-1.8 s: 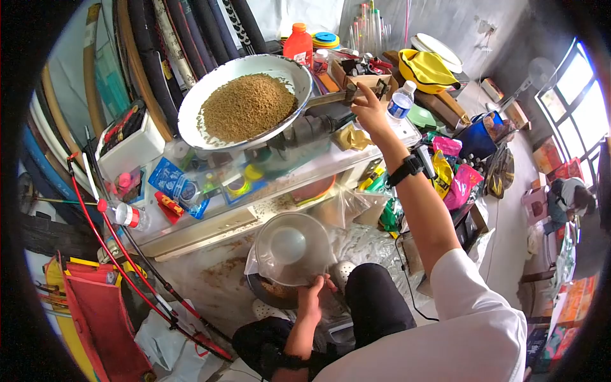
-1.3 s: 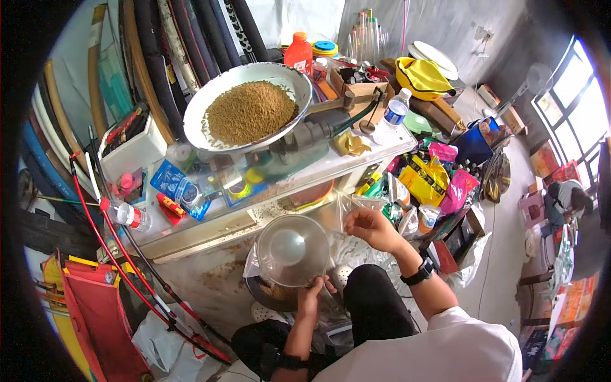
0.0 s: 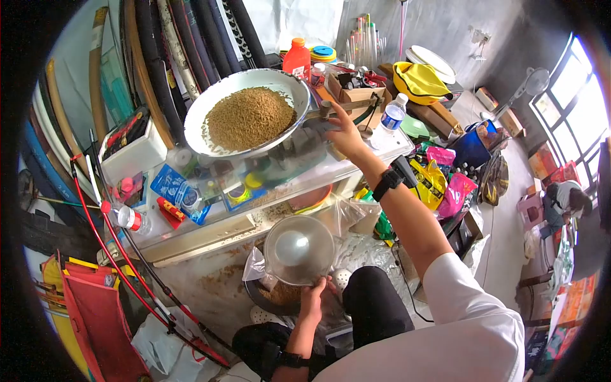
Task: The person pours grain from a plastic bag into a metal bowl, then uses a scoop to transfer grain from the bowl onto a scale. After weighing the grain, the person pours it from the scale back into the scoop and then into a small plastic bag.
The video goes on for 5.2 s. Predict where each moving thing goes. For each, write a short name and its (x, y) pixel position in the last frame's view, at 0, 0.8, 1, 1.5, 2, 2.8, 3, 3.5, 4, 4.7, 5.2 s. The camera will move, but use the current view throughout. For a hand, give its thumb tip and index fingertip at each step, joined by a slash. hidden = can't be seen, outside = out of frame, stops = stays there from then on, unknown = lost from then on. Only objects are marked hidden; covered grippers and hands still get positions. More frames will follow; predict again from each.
white enamel scale pan: (247, 113) (247, 113) (247, 113) (247, 113) (246, 110) (346, 254) (353, 261) (336, 250) (326, 250) (311, 250) (306, 245)
clear plastic scoop: (299, 250) (300, 248) (302, 258) (282, 298) (268, 314) (284, 311) (290, 313) (287, 317) (290, 317) (292, 318) (296, 315)
left hand: (323, 278)/(329, 279) (321, 279)/(327, 278) (320, 291)/(328, 291) (311, 342)/(314, 334) (304, 357)/(307, 359) (313, 353)/(306, 354) (315, 354)/(307, 355) stops
right hand: (327, 136)/(332, 102) (338, 248)/(343, 240) (327, 268)/(341, 249) (318, 278)/(310, 267) (289, 112)/(287, 128) (402, 286)/(381, 276) (395, 299)/(378, 286) (379, 292)/(368, 274) (369, 291)/(360, 273) (362, 285)/(350, 272) (357, 278)/(345, 267)

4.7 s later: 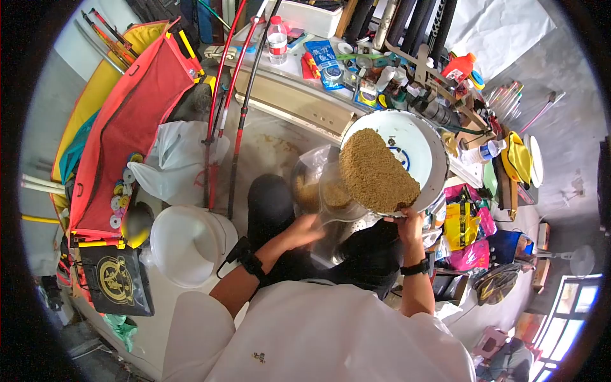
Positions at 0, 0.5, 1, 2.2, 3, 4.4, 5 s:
white enamel scale pan: (393, 162) (392, 157) (397, 155) (407, 142) (409, 141) (439, 67) (425, 59)
right hand: (405, 209)/(404, 196) (405, 202)/(404, 191) (409, 202)/(410, 190) (418, 193)/(419, 186) (420, 191)/(422, 179) (461, 93)/(448, 92) (448, 79)/(437, 79)

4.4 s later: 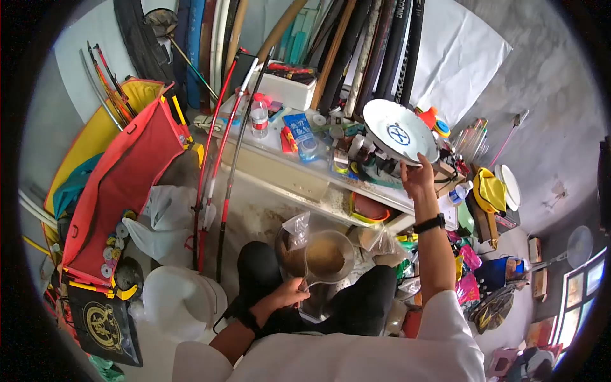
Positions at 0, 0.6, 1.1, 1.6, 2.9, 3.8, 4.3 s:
white enamel scale pan: (400, 132) (389, 125) stops
clear plastic scoop: (327, 256) (328, 255) (326, 249) (341, 249) (329, 222) (333, 237) (347, 224)
left hand: (310, 295)/(305, 293) (309, 294)/(305, 292) (312, 291)/(306, 289) (333, 296)/(331, 291) (319, 273)/(311, 272) (322, 287)/(316, 284) (339, 280)/(337, 271)
right hand: (420, 152)/(409, 153) (409, 140)/(400, 142) (346, 285)/(340, 290) (329, 276)/(316, 280) (377, 277)/(379, 274) (349, 290)/(343, 286) (343, 255)/(335, 257)

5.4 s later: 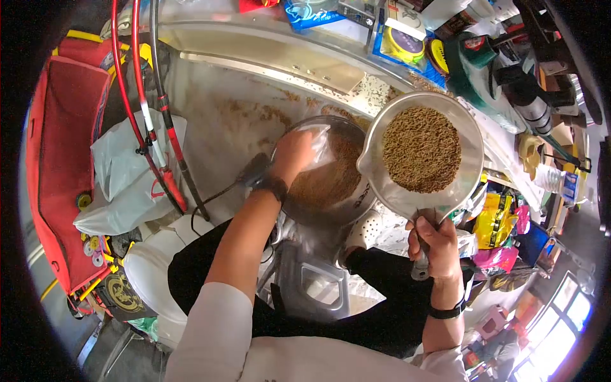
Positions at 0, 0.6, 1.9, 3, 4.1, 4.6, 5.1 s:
clear plastic scoop: (422, 155) (427, 154) (348, 162) (333, 171) (428, 163) (530, 201) hidden
small clear plastic bag: (318, 145) (307, 165) (234, 181) (220, 210) (327, 316) (363, 298) outside
left hand: (309, 143)/(308, 136) (304, 173)/(303, 165) (244, 212)/(231, 209) (242, 229)/(227, 224) (305, 277)/(296, 271) (289, 254)/(285, 194) (352, 296)/(370, 249)
right hand: (422, 215)/(411, 227) (420, 220)/(408, 230) (333, 188)/(334, 189) (333, 205)/(335, 211) (364, 266)/(363, 260) (412, 301)/(423, 291) outside

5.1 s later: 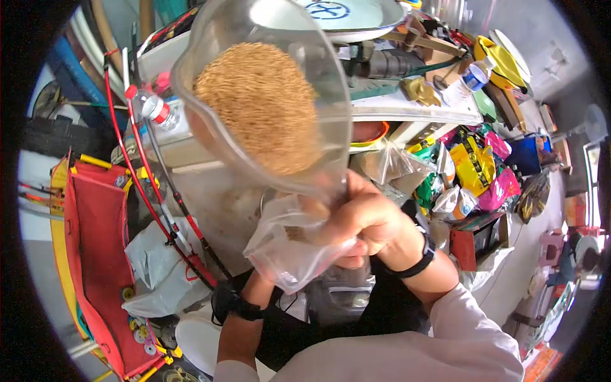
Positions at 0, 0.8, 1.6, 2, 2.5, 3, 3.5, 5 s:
clear plastic scoop: (263, 91) (332, 104) (325, 146) (326, 149) (316, 157) (312, 162) (311, 163) (343, 123)
small clear plastic bag: (294, 244) (286, 191) (280, 206) (283, 205) (284, 206) (284, 207) (284, 209) (302, 227)
left hand: (325, 244)/(315, 205) (268, 213)/(251, 186) (273, 227)/(259, 198) (273, 229)/(262, 198) (274, 229)/(262, 197) (274, 231)/(263, 199) (276, 232)/(265, 198) (289, 241)/(285, 204)
right hand: (331, 235)/(324, 210) (357, 166)/(358, 184) (357, 203)/(367, 211) (360, 203)/(373, 208) (347, 207)/(359, 207) (342, 210)/(352, 212) (343, 213)/(350, 209) (329, 212)/(334, 199)

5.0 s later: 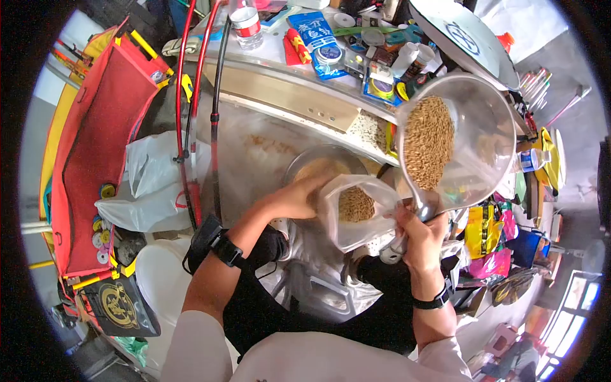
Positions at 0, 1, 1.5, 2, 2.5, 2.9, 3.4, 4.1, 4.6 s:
clear plastic scoop: (454, 141) (359, 130) (413, 145) (387, 154) (389, 151) (389, 148) (388, 146) (411, 139) (380, 137)
small clear plastic bag: (357, 210) (368, 218) (345, 185) (339, 182) (341, 190) (339, 191) (341, 187) (351, 180) (346, 193)
left hand: (328, 218)/(340, 180) (363, 198)/(357, 201) (330, 165)/(326, 170) (329, 159)/(324, 166) (334, 160)/(328, 169) (334, 162)/(326, 168) (336, 162)/(325, 170) (337, 163)/(328, 172) (346, 171)/(341, 178)
right hand: (402, 209)/(410, 200) (374, 201)/(389, 195) (410, 203)/(413, 207) (399, 208)/(405, 204) (400, 204)/(408, 203) (400, 203)/(405, 199) (400, 202)/(409, 198) (393, 194)/(403, 183) (374, 189)/(378, 189)

